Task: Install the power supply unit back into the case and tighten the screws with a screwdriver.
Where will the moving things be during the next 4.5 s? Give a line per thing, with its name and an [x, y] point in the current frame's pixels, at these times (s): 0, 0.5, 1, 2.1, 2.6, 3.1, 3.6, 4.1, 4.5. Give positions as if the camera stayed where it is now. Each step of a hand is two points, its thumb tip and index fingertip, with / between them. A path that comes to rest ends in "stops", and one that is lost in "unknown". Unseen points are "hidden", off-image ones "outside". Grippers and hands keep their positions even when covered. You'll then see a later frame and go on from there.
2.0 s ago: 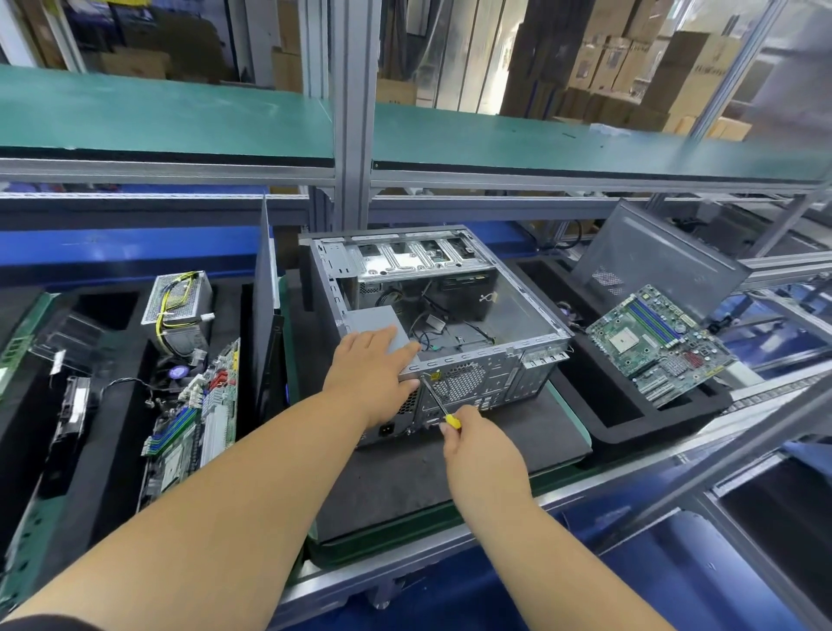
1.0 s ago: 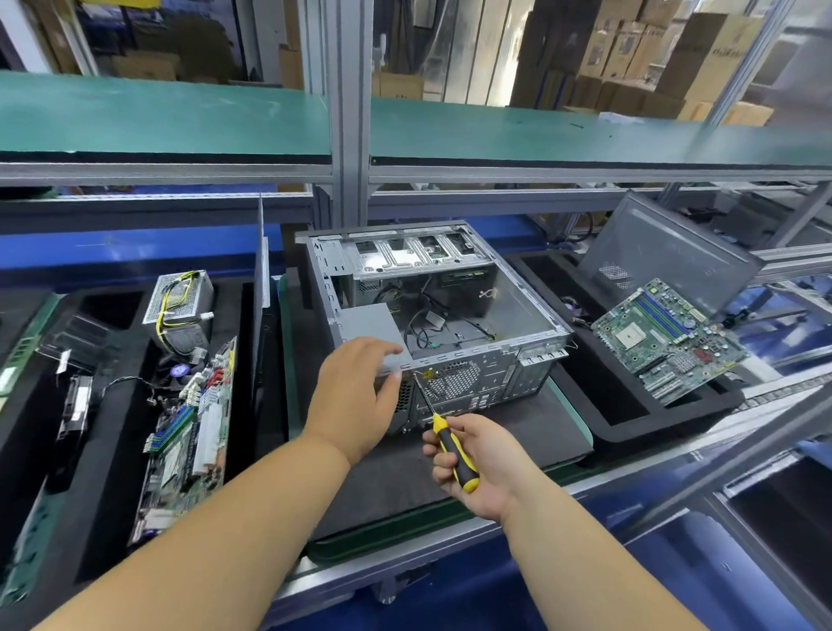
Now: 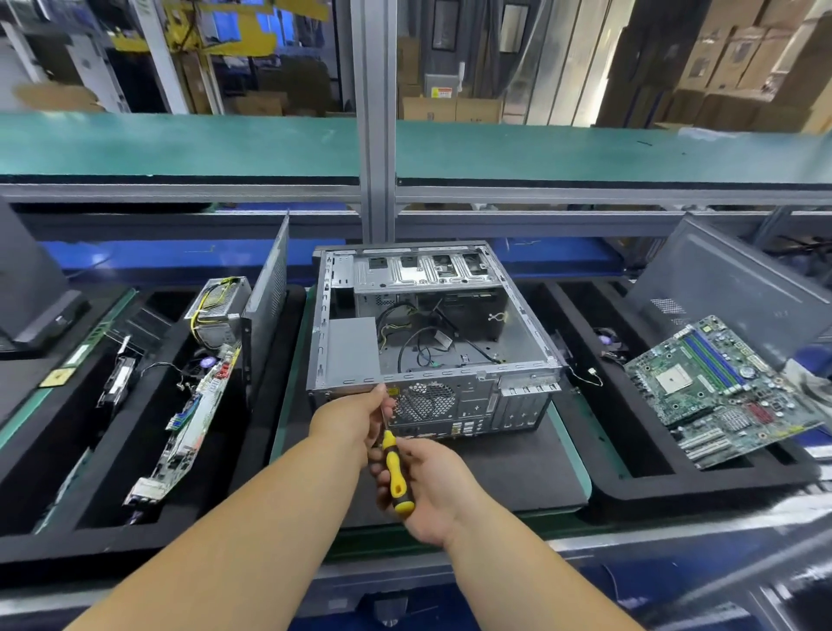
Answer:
right hand: [388, 442]/[371, 453] [375, 446]/[374, 453] [390, 439]/[370, 458] [366, 444]/[371, 455] [390, 450]/[366, 464] [377, 444]/[380, 456] [389, 444]/[365, 456] [374, 450]/[394, 447] [400, 438]/[369, 456]

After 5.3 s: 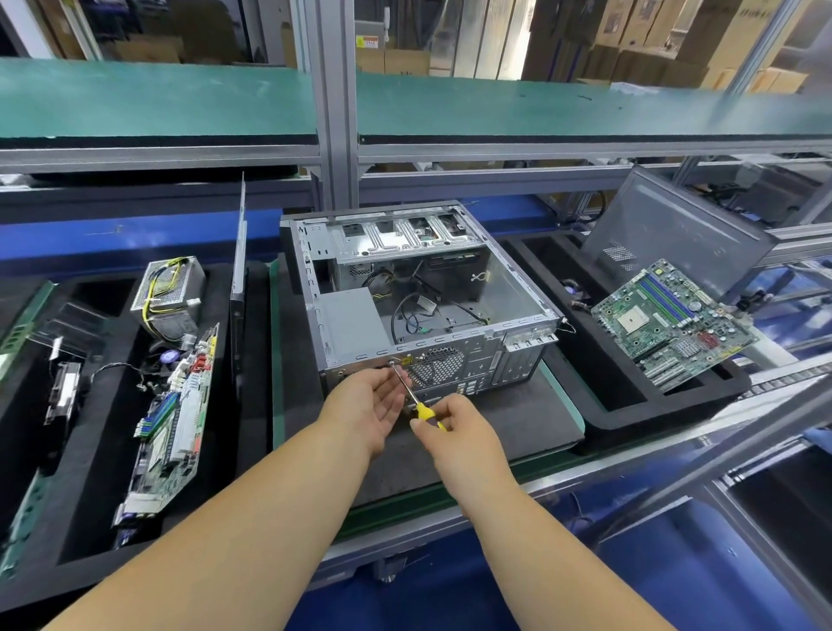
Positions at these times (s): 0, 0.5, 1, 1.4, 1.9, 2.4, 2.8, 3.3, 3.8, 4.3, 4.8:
yellow and black screwdriver: [425, 412] [429, 410] [434, 413] [428, 412] [430, 419] [492, 391] [576, 386] [634, 351] [548, 338] [413, 388] [370, 424]
left hand: [390, 375]/[402, 370] [394, 364]/[401, 364] [392, 366]/[402, 366] [393, 361]/[405, 364] [395, 361]/[411, 363] [457, 385]/[469, 394] [529, 385]/[547, 402] [524, 366]/[542, 368] [501, 347]/[522, 339] [355, 394]/[351, 346] [336, 380]/[341, 350]
right hand: [414, 416]/[427, 418] [421, 410]/[433, 404] [425, 415]/[437, 409] [418, 413]/[424, 413] [420, 414]/[413, 417] [463, 390]/[459, 386] [539, 384]/[541, 385] [613, 353]/[614, 348] [536, 349]/[538, 352] [411, 396]/[403, 401] [370, 430]/[357, 437]

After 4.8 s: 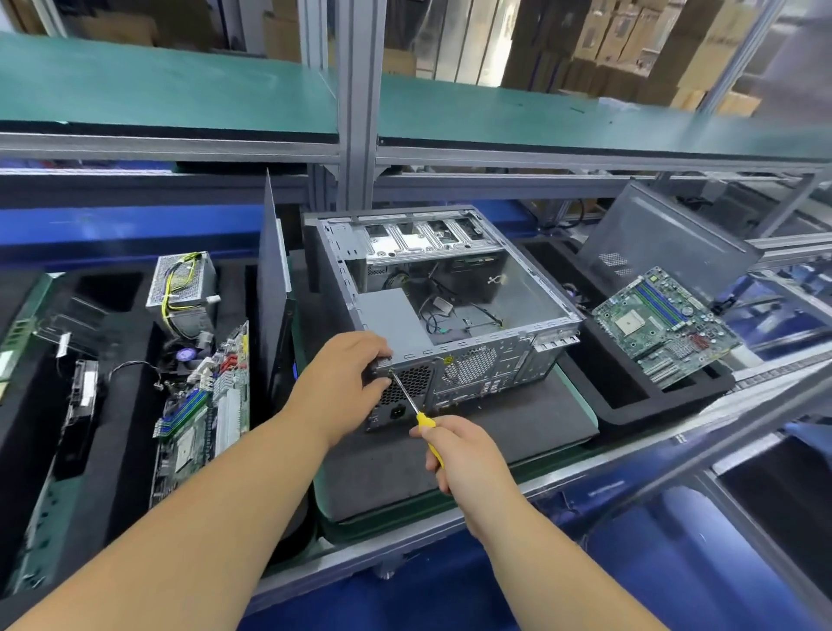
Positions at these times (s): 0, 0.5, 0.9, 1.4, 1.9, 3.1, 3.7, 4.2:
yellow and black screwdriver: [424, 420] [421, 422] [415, 433] [409, 413] [415, 420] [414, 440] [418, 437] [419, 430]
left hand: [385, 379]/[389, 349] [384, 374]/[389, 351] [383, 379]/[389, 350] [383, 377]/[391, 351] [408, 385]/[402, 407] [400, 392]/[412, 397] [410, 390]/[410, 402] [405, 391]/[414, 397]
right hand: [425, 426]/[412, 433] [417, 428]/[411, 436] [415, 413]/[398, 435] [415, 414]/[407, 438] [407, 422]/[417, 419] [411, 424]/[400, 447] [419, 422]/[396, 451] [415, 424]/[410, 445]

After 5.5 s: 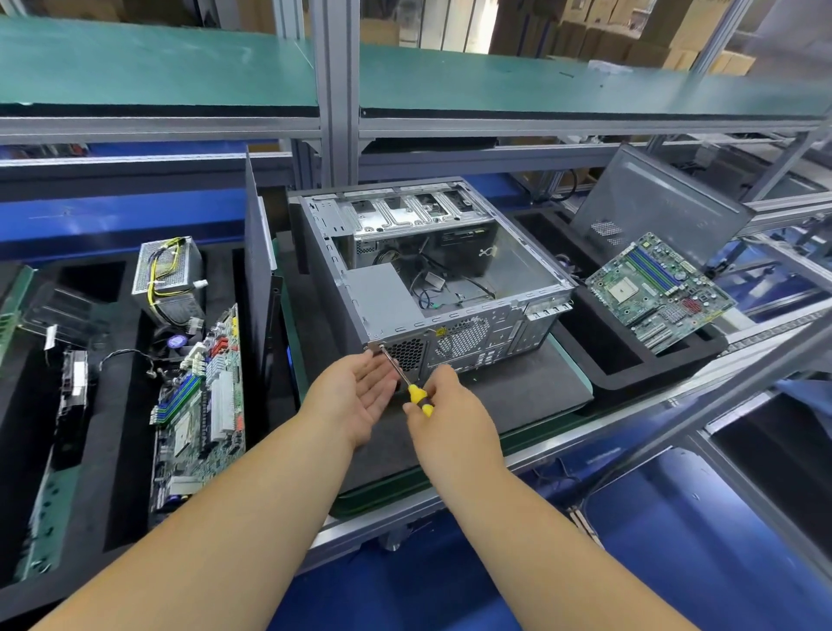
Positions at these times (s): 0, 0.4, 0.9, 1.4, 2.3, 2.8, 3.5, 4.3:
yellow and black screwdriver: [417, 394] [412, 403] [413, 400] [421, 394] [434, 387] [417, 409] [412, 413] [429, 395]
right hand: [407, 399]/[426, 394] [405, 396]/[407, 416] [417, 392]/[404, 418] [407, 399]/[434, 392] [430, 394]/[440, 384] [416, 393]/[392, 406] [395, 396]/[393, 405] [421, 396]/[421, 399]

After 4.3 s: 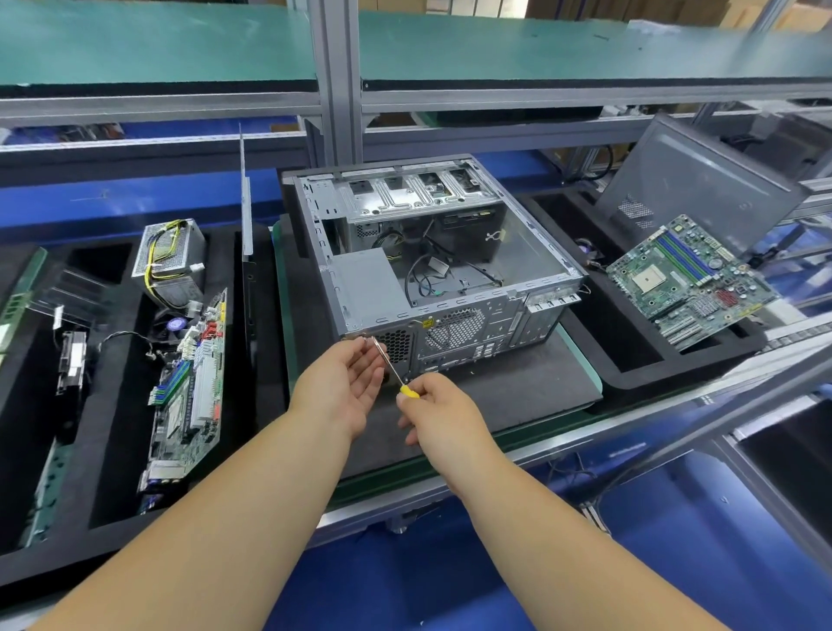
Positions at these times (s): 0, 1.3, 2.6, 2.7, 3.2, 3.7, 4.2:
yellow and black screwdriver: [408, 392] [639, 323] [471, 295] [463, 294] [486, 314] [520, 369] [493, 517]
open computer case: [432, 263] [432, 263] [432, 263] [435, 265] [450, 283] [468, 327] [464, 334]
left hand: [365, 342]/[373, 342] [516, 341]/[533, 335] [365, 369]/[355, 299] [359, 378]/[364, 309] [357, 428]/[381, 340] [368, 491]/[401, 397] [362, 538]/[365, 494]
right hand: [400, 392]/[399, 395] [621, 327]/[619, 327] [462, 307]/[461, 280] [455, 299]/[457, 305] [471, 321]/[486, 335] [504, 377]/[518, 392] [489, 524]/[482, 544]

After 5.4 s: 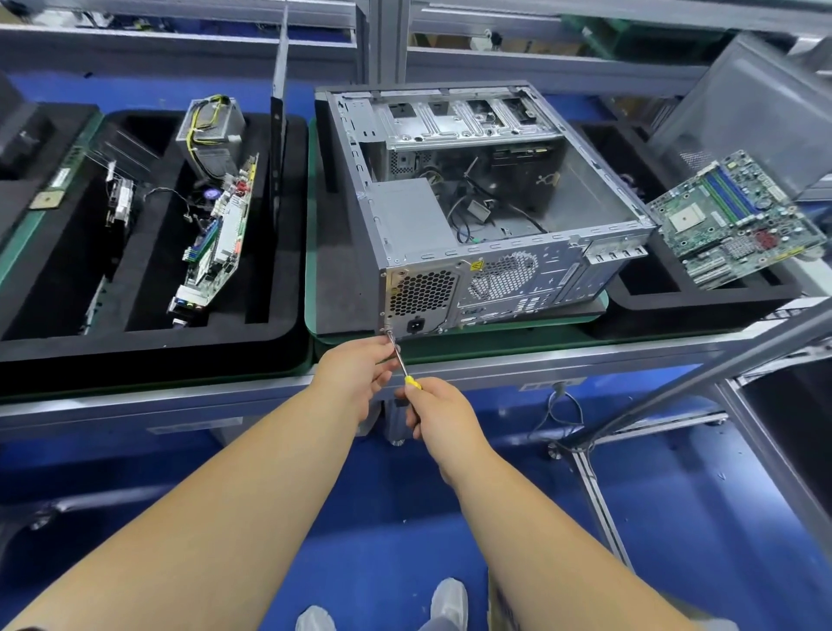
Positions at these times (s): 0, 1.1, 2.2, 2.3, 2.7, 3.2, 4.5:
left hand: [391, 346]/[392, 339] [380, 347]/[400, 343] [371, 340]/[403, 343] [371, 339]/[403, 342] [372, 338]/[404, 343] [372, 337]/[405, 341] [383, 346]/[403, 341]
right hand: [410, 384]/[394, 396] [405, 387]/[391, 401] [407, 377]/[394, 400] [414, 378]/[389, 402] [392, 383]/[404, 394] [402, 382]/[392, 399] [409, 380]/[399, 402]

